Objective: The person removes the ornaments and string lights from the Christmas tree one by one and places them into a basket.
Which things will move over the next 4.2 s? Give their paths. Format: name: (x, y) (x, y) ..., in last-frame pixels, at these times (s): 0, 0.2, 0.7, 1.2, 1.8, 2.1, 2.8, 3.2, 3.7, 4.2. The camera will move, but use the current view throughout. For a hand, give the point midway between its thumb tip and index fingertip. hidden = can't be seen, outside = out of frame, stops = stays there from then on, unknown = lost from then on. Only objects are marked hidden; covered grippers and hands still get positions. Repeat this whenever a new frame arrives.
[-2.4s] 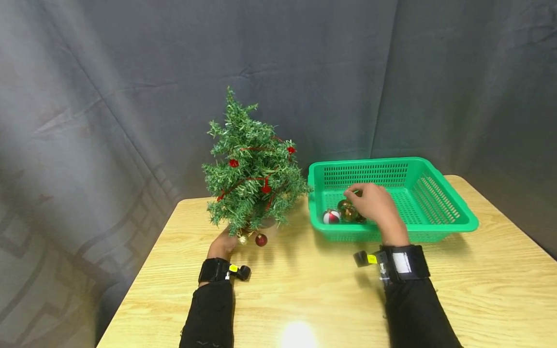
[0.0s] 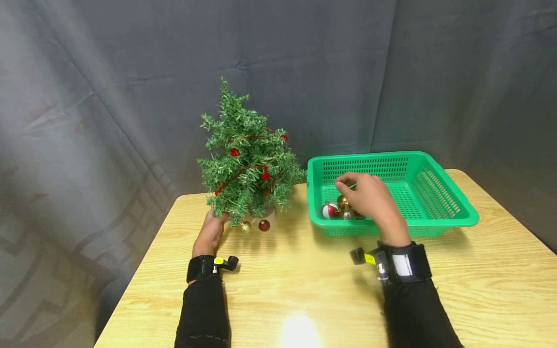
left hand: (229, 203) (217, 201) (162, 179) (226, 187) (255, 227) (251, 232) (251, 223) (251, 217) (254, 218) (261, 225)
right hand: (339, 186) (326, 189) (300, 212) (285, 226) (274, 228) (268, 227) (267, 226) (266, 226) (268, 231) (265, 235)

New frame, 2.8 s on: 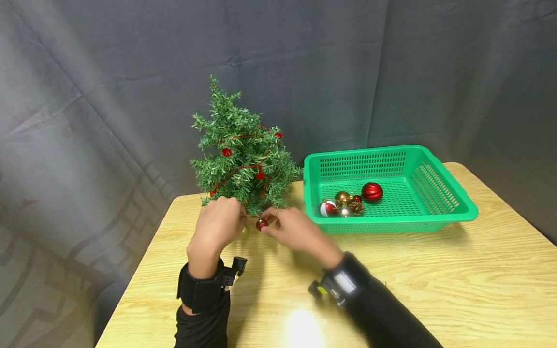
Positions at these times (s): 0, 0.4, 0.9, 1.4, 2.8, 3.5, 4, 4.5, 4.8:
small dark red ball ornament: (262, 224) (260, 225) (260, 228) (260, 233) (273, 244) (274, 236) (284, 229) (296, 220) (303, 210)
left hand: (246, 224) (245, 219) (248, 219) (256, 226) (261, 228) (261, 223) (252, 220) (245, 219) (246, 217)
right hand: (263, 226) (262, 227) (264, 232) (261, 236) (263, 230) (266, 222) (275, 212) (288, 200) (300, 192)

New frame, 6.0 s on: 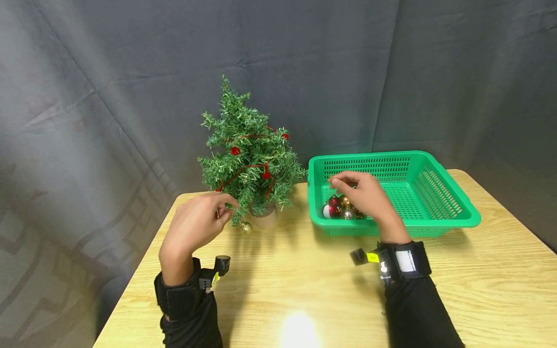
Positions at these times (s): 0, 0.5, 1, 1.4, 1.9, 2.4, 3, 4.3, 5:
left hand: (236, 212) (234, 215) (233, 216) (230, 217) (237, 219) (237, 216) (237, 214) (235, 223) (229, 228)
right hand: (334, 183) (336, 188) (334, 193) (334, 194) (334, 194) (334, 194) (332, 190) (292, 210) (290, 213)

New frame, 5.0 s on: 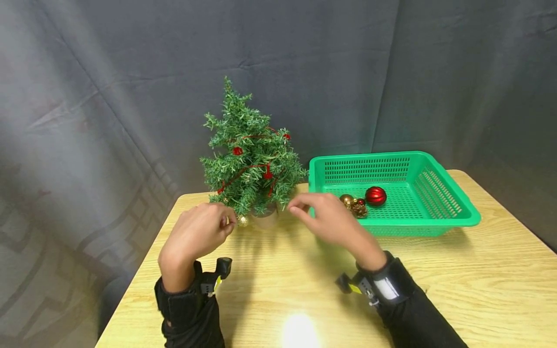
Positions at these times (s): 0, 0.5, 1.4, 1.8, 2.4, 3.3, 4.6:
small pale gold ball ornament: (243, 220) (244, 225) (240, 243) (256, 257) (278, 248) (298, 231) (348, 214)
left hand: (232, 227) (225, 224) (235, 227) (259, 233) (282, 233) (260, 221) (264, 224)
right hand: (292, 213) (290, 213) (280, 229) (277, 233) (281, 238) (296, 216) (348, 192)

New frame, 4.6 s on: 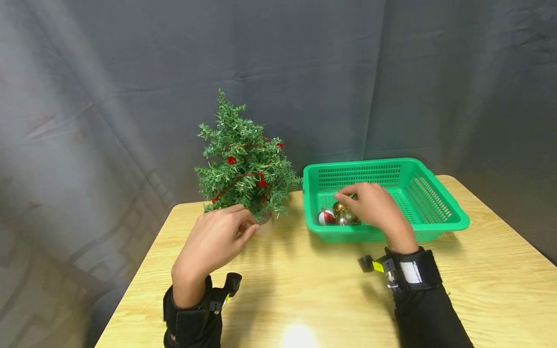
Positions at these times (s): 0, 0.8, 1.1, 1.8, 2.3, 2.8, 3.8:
left hand: (258, 231) (259, 234) (261, 236) (261, 237) (265, 243) (274, 250) (286, 228)
right hand: (340, 198) (338, 212) (339, 216) (340, 215) (343, 217) stops

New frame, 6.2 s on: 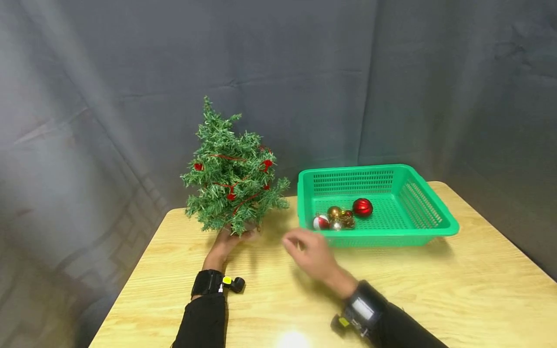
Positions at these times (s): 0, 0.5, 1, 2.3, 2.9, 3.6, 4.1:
right hand: (286, 242) (268, 234) (257, 232) stops

